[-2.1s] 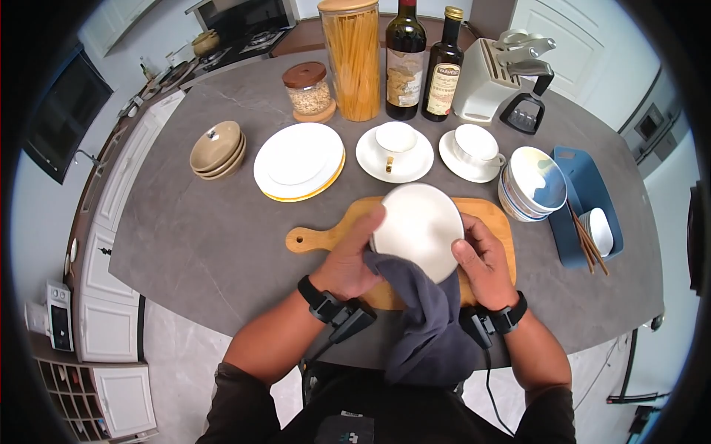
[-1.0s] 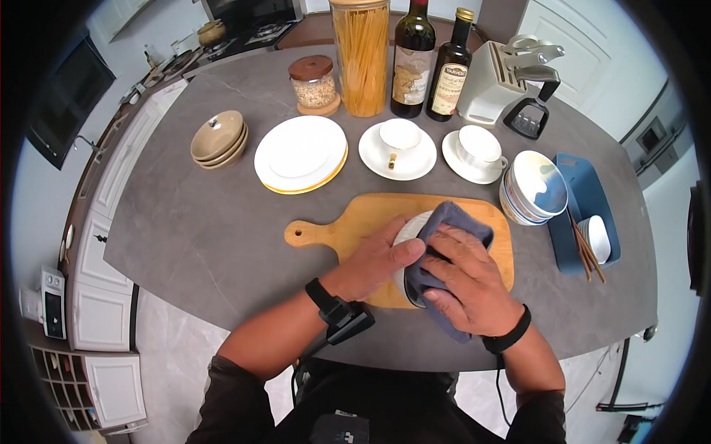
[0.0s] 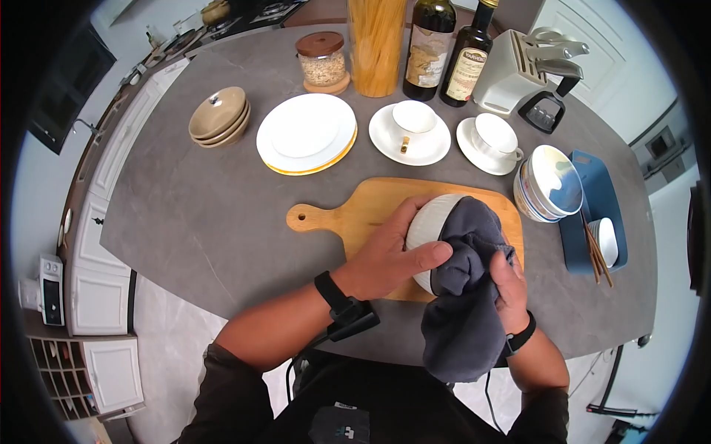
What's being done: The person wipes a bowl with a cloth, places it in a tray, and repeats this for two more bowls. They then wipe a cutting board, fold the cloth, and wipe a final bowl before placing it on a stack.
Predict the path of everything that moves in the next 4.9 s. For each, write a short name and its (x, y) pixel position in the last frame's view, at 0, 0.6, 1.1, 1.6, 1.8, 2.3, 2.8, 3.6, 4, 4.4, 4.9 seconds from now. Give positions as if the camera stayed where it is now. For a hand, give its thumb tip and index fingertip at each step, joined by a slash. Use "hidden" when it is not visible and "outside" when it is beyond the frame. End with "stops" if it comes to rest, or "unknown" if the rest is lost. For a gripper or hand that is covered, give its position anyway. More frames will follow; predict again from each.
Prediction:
white ribbed bowl with dark rim: (433, 235) (434, 232) (418, 247) (420, 289) (419, 312) (438, 258) (441, 239) (441, 236) (440, 241) (444, 248) (433, 212)
gray-blue cloth: (467, 286) (450, 280) (472, 266) (458, 276) (450, 268) (462, 267) (460, 276) (449, 292) (450, 292) (460, 285) (445, 299)
left hand: (450, 247)/(443, 200) (403, 192)/(442, 198) (393, 186)/(432, 204) (422, 235)/(448, 252) (439, 265)/(457, 264) (446, 257)/(450, 221) (448, 282)/(432, 187) (442, 298)/(441, 194) (440, 297)/(441, 208) (441, 312)/(447, 210) (426, 241)/(415, 171)
right hand: (498, 256)/(464, 216) (451, 322)/(436, 305) (468, 302)/(475, 289) (468, 305)/(465, 288) (451, 317)/(437, 300) (459, 287)/(455, 260) (457, 285)/(455, 263) (450, 286)/(445, 265) (448, 287)/(440, 267) (454, 280)/(449, 250) (450, 315)/(435, 303)

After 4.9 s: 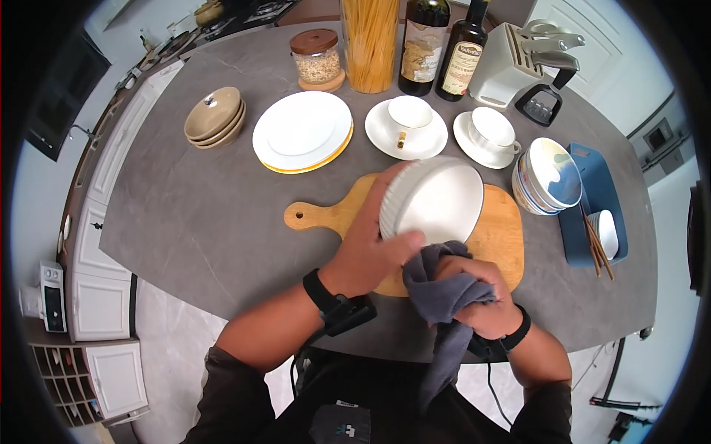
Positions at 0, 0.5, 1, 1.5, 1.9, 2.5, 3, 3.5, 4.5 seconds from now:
white ribbed bowl with dark rim: (431, 206) (438, 217) (446, 249) (440, 233) (433, 220) (447, 285) (442, 256) (444, 279) (450, 211)
gray-blue cloth: (444, 294) (501, 243) (475, 304) (503, 240) (482, 254) (503, 254) (502, 258) (493, 264) (474, 269)
left hand: (425, 237)/(412, 166) (419, 200)/(444, 225) (430, 211)/(441, 222) (425, 219)/(438, 236) (417, 199)/(432, 211) (453, 254)/(449, 259) (439, 236)/(454, 240) (443, 242)/(443, 236) (397, 175)/(438, 180)
right hand: (450, 311)/(435, 298) (444, 325)/(485, 231) (506, 243)/(463, 222) (477, 281)/(482, 233) (466, 264)/(473, 224) (498, 310)/(487, 228) (452, 323)/(473, 236) (464, 331)/(478, 244) (514, 226)/(476, 201)

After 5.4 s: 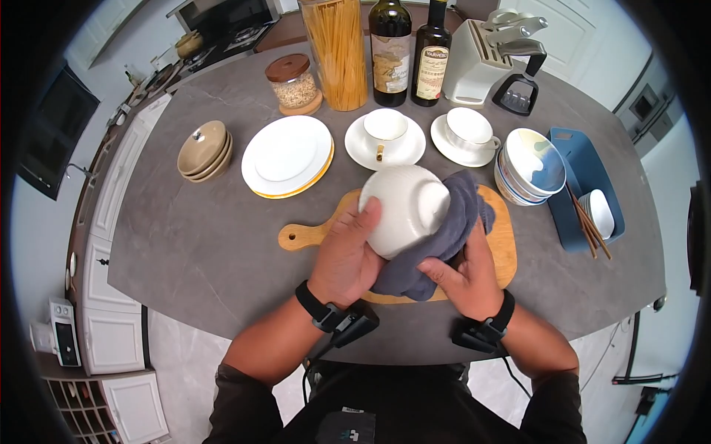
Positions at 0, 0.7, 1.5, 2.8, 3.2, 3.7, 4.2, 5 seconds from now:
white ribbed bowl with dark rim: (403, 211) (409, 208) (439, 220) (422, 208) (438, 234) (427, 241) (418, 217) (382, 196)
gray-blue cloth: (444, 239) (458, 230) (473, 250) (455, 238) (458, 225) (456, 228) (430, 271) (507, 231)
left hand: (363, 193)/(392, 181) (396, 219)/(409, 190) (421, 246)/(440, 239) (427, 282)/(429, 274) (414, 228)/(398, 190) (433, 253)/(427, 203) (441, 279)/(401, 179) (319, 181)/(381, 168)
right hand: (420, 262)/(444, 201) (448, 260)/(447, 234) (480, 210)/(454, 200) (456, 251)/(447, 236) (461, 235)/(453, 224) (449, 245)/(445, 222) (427, 282)/(416, 275) (519, 254)/(526, 220)

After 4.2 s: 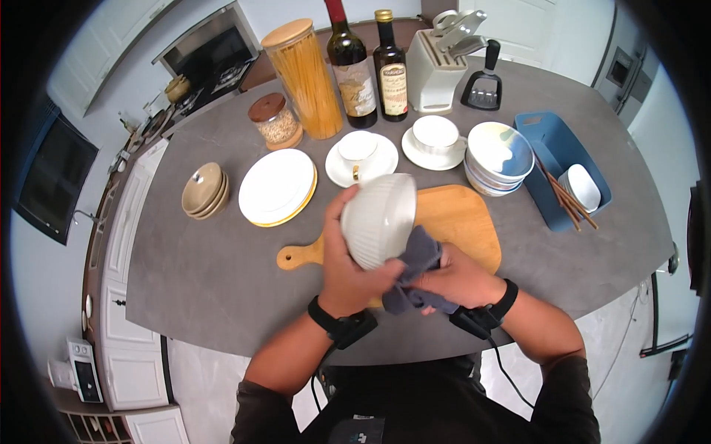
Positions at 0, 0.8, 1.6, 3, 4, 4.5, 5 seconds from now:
white ribbed bowl with dark rim: (379, 221) (362, 202) (419, 234) (502, 145) (497, 149) (556, 132) (550, 151)
gray-blue cloth: (416, 272) (479, 221) (461, 244) stops
left hand: (409, 272)/(361, 192) (296, 204)/(348, 185) (356, 232)/(411, 221) (350, 225)/(396, 228) (345, 224)/(389, 224) stops
right hand: (403, 278)/(395, 274) (479, 238)/(480, 206) (441, 241)/(445, 248) (537, 143)/(537, 164) (533, 134)/(538, 144) (589, 131)/(588, 136) (580, 147)/(578, 144)

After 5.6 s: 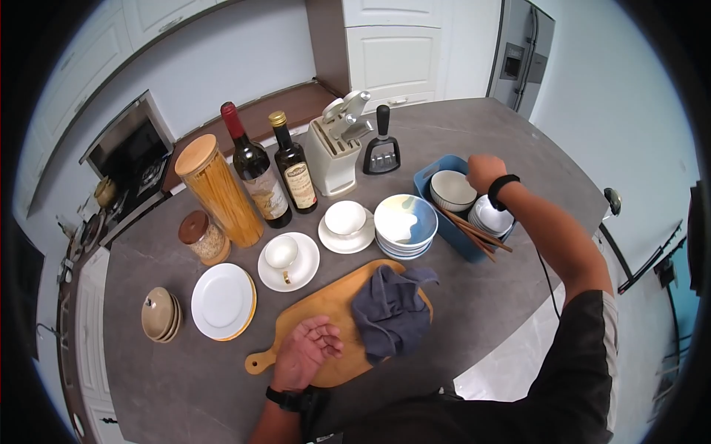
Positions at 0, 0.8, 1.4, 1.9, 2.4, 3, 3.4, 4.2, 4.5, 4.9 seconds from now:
blue and yellow patterned bowl: (405, 221) (431, 168) (454, 184) (440, 192) (435, 197) stops
pale blue bowl: (404, 244) (404, 244) (404, 244) (404, 244) (404, 244) (398, 231) (408, 216) (456, 180) (454, 183) (448, 185)
left hand: (292, 333)/(324, 318) (291, 331)/(327, 319) (269, 320)/(323, 312) (260, 321)/(321, 309) stops
right hand: (475, 173)/(477, 174) (452, 162)/(456, 165) (477, 179)/(484, 186) (454, 173)/(465, 175) (434, 213)/(441, 212) (417, 223)/(432, 223) (428, 203)/(435, 205) (477, 175)/(480, 181) (471, 184)/(482, 191) (448, 193)/(456, 186)

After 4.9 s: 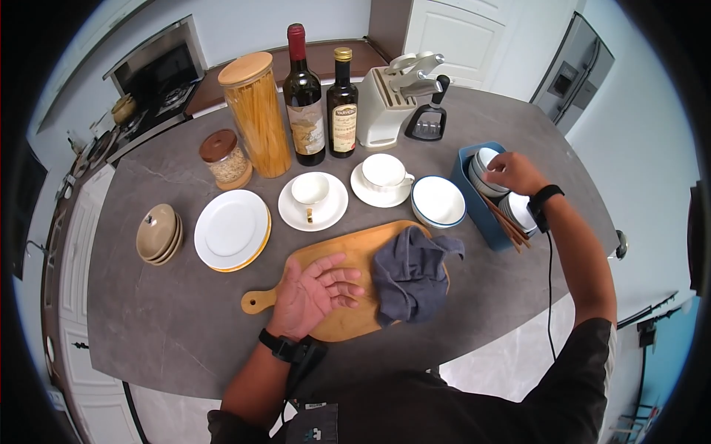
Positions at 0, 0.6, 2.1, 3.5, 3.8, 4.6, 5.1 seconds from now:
white bowl with blue rim: (438, 201) (438, 201) (511, 152) (497, 166) stops
plain white bowl: hidden hidden (440, 204) (440, 204) (440, 204) (503, 144) (501, 160)
left hand: (285, 255)/(346, 256) (289, 257)/(347, 259) (294, 262)/(349, 261) (297, 264)/(348, 262) stops
right hand: (490, 176)/(498, 172) (491, 181)/(491, 176) (527, 156)/(528, 165) (500, 159)/(510, 154) (459, 195)/(470, 189) (523, 153)/(522, 160) (521, 166)/(519, 171)

